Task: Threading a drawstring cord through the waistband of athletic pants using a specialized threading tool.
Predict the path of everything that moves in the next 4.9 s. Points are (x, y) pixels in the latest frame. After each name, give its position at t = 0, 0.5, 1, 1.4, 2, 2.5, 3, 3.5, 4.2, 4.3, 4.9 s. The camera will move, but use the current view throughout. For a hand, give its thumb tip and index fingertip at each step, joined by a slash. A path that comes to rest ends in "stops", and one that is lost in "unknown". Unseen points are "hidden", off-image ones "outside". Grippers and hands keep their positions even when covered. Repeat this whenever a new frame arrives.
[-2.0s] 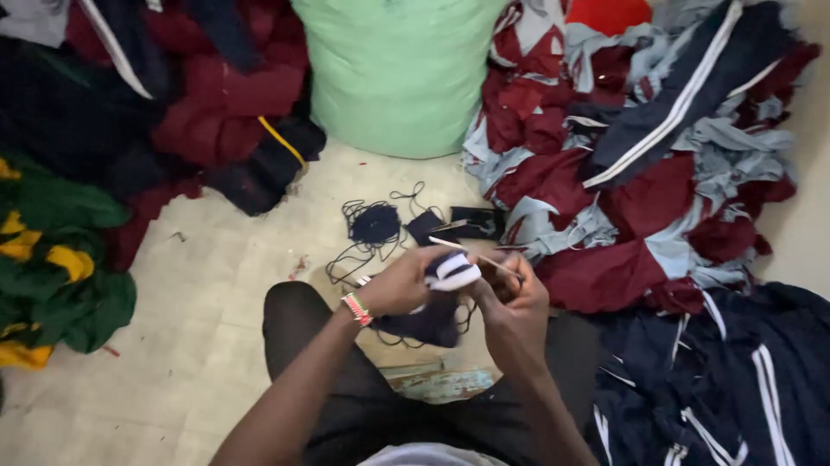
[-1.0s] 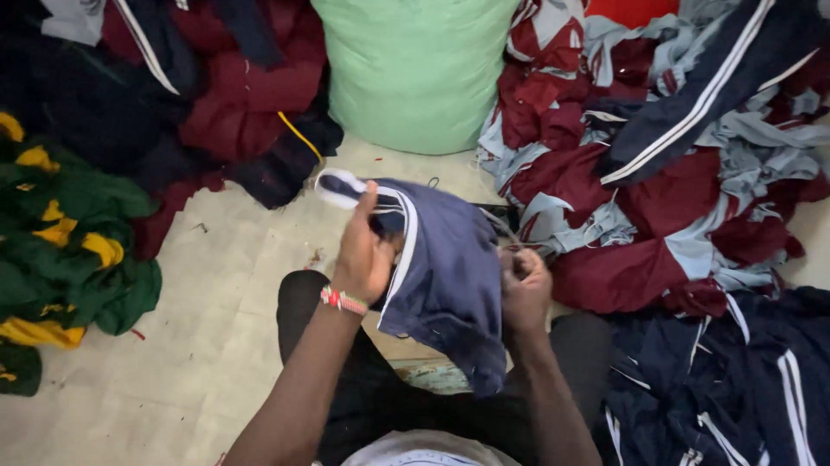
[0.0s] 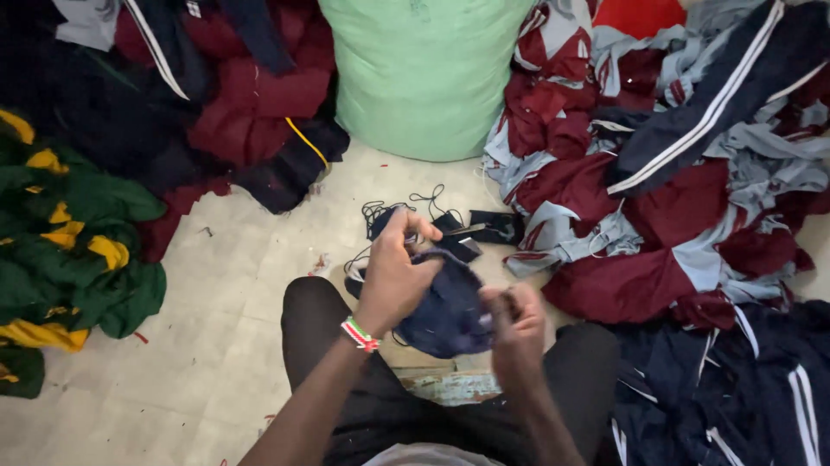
navy athletic pants with white stripes: (445, 308) (463, 329) (444, 311) (461, 330) (466, 345) (445, 349) (444, 358) (468, 342) (469, 352) (474, 343) (474, 348)
thin metal threading tool: (529, 228) (514, 226) (501, 236) (492, 244) (511, 242) (497, 296) (480, 316) hidden hidden hidden hidden
left hand: (431, 262)/(429, 240) (453, 340)/(475, 279) (401, 317)/(403, 274) (416, 296)/(447, 257) (469, 324)/(481, 301) (463, 322)/(481, 282) (469, 332)/(492, 303) (452, 311)/(450, 300) (475, 300)/(485, 288) (439, 308)/(475, 282) (492, 317)/(466, 321)
right hand: (486, 291)/(496, 304) (513, 242)/(522, 261) (519, 302)/(524, 293) (483, 294)/(494, 276) (514, 256)/(505, 269) (527, 286)/(520, 323) (488, 306)/(499, 316) (512, 287)/(501, 305) (475, 308)/(477, 294) (494, 301)/(497, 295) (498, 285)/(489, 304)

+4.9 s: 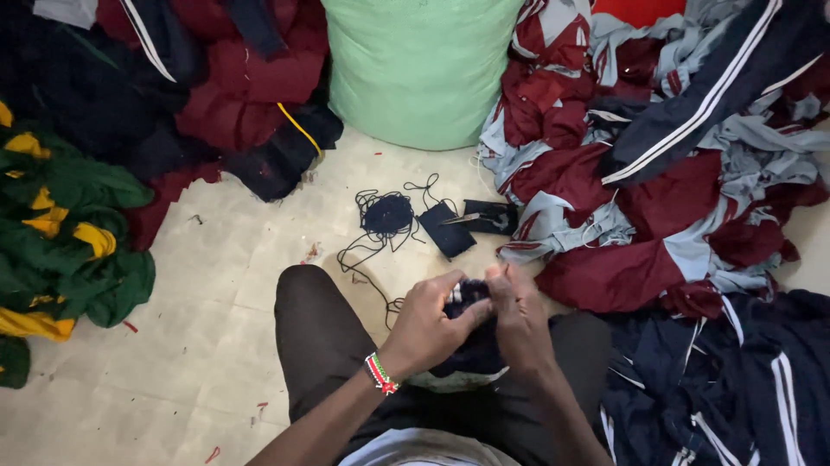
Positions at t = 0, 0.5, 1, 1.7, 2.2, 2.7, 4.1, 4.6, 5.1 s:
navy athletic pants with white stripes: (473, 334) (477, 330) (469, 330) (489, 322) (474, 322) (476, 328) (485, 308) (488, 310) (486, 328)
left hand: (492, 303)/(465, 308) (474, 298)/(421, 306) (488, 297)/(461, 317) (469, 301)/(478, 294) (428, 283)/(449, 264) (470, 313)/(464, 322) (462, 305)/(437, 349) (471, 273)/(474, 256) (477, 300)/(479, 284)
right hand: (498, 272)/(488, 291) (526, 314)/(528, 337) (474, 315)/(493, 327) (526, 290)/(527, 307) (492, 297)/(501, 284) (485, 250)/(483, 288) (519, 295)/(520, 247) (501, 265)/(507, 264) (515, 286)/(522, 295)

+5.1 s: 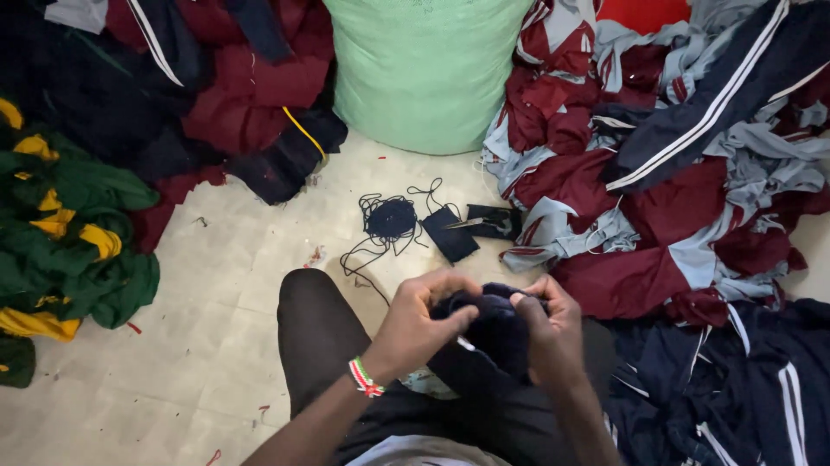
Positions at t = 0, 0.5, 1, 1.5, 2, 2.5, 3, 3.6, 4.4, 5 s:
navy athletic pants with white stripes: (486, 339) (480, 345) (489, 329) (486, 334) (478, 335) (498, 332) (489, 311) (481, 328) (482, 328) (489, 327)
left hand: (477, 311)/(479, 295) (454, 320)/(461, 280) (475, 305)/(482, 296) (456, 310)/(481, 290) (471, 301)/(470, 314) (495, 298)/(473, 324) (474, 311)/(444, 354) (469, 276)/(471, 268) (484, 293)/(481, 293) (488, 304)/(480, 313)
right hand: (516, 297)/(523, 306) (462, 320)/(462, 304) (527, 290)/(530, 296) (527, 292)/(539, 300) (504, 264)/(509, 304) (554, 296)/(537, 314) (541, 268)/(550, 263) (510, 269)/(521, 270) (511, 286)/(516, 280) (521, 286)/(534, 299)

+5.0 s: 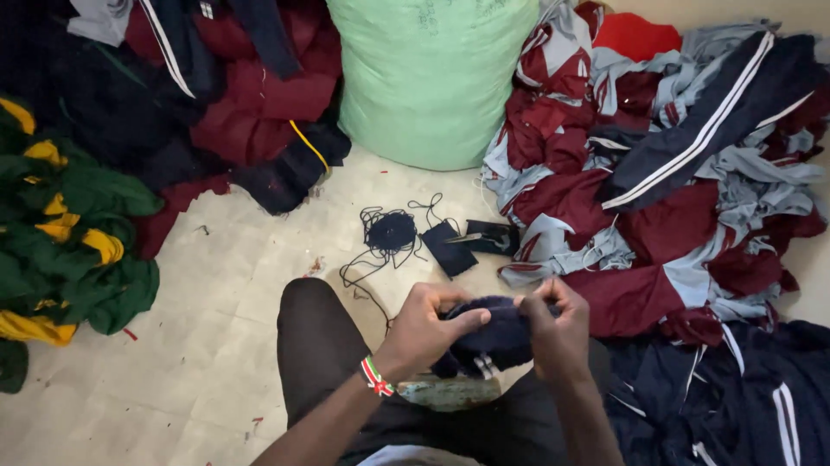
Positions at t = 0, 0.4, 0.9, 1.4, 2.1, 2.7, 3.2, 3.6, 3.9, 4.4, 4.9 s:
navy athletic pants with white stripes: (490, 337) (493, 338) (488, 350) (482, 360) (501, 301) (490, 327) (509, 350) (484, 348) (494, 343) (484, 358) (430, 342)
thin metal threading tool: hidden hidden hidden hidden hidden hidden hidden hidden hidden (541, 307) (534, 282)
left hand: (490, 313)/(482, 322) (465, 330)/(492, 302) (489, 320)/(484, 320) (487, 315)/(480, 322) (487, 276)/(491, 243) (503, 275)/(509, 303) (464, 346)/(483, 359) (491, 345)/(464, 366) (497, 324)/(492, 339) (487, 344)/(447, 366) (427, 316)/(384, 342)
right hand: (522, 298)/(534, 311) (495, 302)/(494, 294) (507, 311)/(524, 321) (498, 315)/(512, 328) (534, 259)/(531, 281) (522, 273)/(482, 261) (583, 275)/(575, 290) (539, 296)/(534, 311) (523, 285)/(500, 296) (567, 281)/(572, 285) (542, 282)/(541, 287)

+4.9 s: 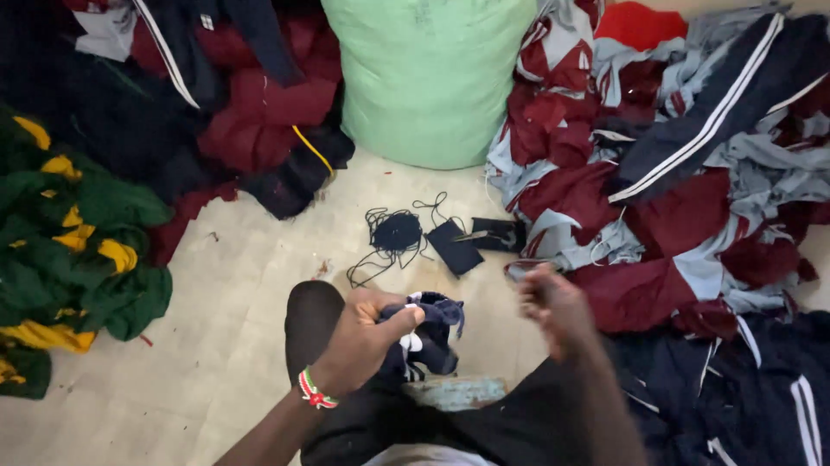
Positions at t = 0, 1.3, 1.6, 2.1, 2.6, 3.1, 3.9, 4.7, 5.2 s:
navy athletic pants with white stripes: (425, 337) (437, 351) (436, 355) (415, 305) (487, 315) (490, 315) (496, 285) (457, 303) (447, 290)
thin metal threading tool: (534, 278) (522, 285) (531, 280) (534, 276) (540, 270) hidden hidden (571, 297) hidden
left hand: (422, 312)/(381, 338) (429, 339)/(413, 371) (417, 343)/(402, 364) (470, 335)/(480, 314) (446, 310)/(452, 307) (450, 294)/(452, 299) (473, 240)/(469, 241) (373, 229)/(366, 230) (419, 236)/(416, 250)
right hand: (543, 278)/(542, 283) (534, 260)/(526, 267) (565, 265)/(558, 266) (462, 300)/(479, 296) (514, 293)/(543, 294) (523, 294)/(560, 294) (532, 248)/(565, 250) (552, 323)/(554, 321) (473, 264)/(481, 261)

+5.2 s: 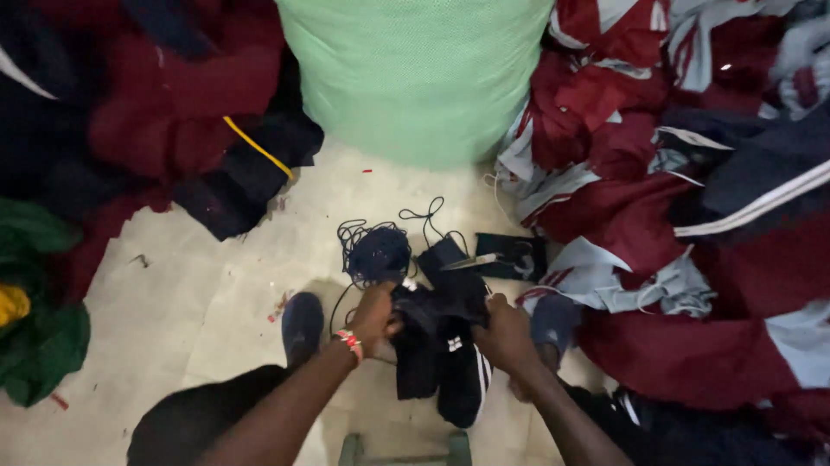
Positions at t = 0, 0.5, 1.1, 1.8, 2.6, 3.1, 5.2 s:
navy athletic pants with white stripes: (441, 343) (443, 324) (449, 314) (438, 316) stops
navy drawstring cord: (377, 255) (377, 255) (377, 255) (377, 243) (353, 238) (356, 238) (358, 301)
large metal scissors: (490, 259) (490, 259) (483, 245) (529, 256) (416, 309) (417, 293) (534, 287)
left hand: (396, 283)/(395, 297) (419, 268)/(430, 298) (424, 261)/(429, 284) (416, 291)/(416, 300) (379, 282)/(374, 304) (389, 295)/(380, 312) (512, 460)/(520, 464)
right hand: (475, 322)/(487, 314) (492, 265)/(495, 268) (507, 244)/(506, 236) (547, 275)/(544, 270) (442, 347)/(458, 333) (431, 343)/(456, 318) (529, 418)/(522, 383)

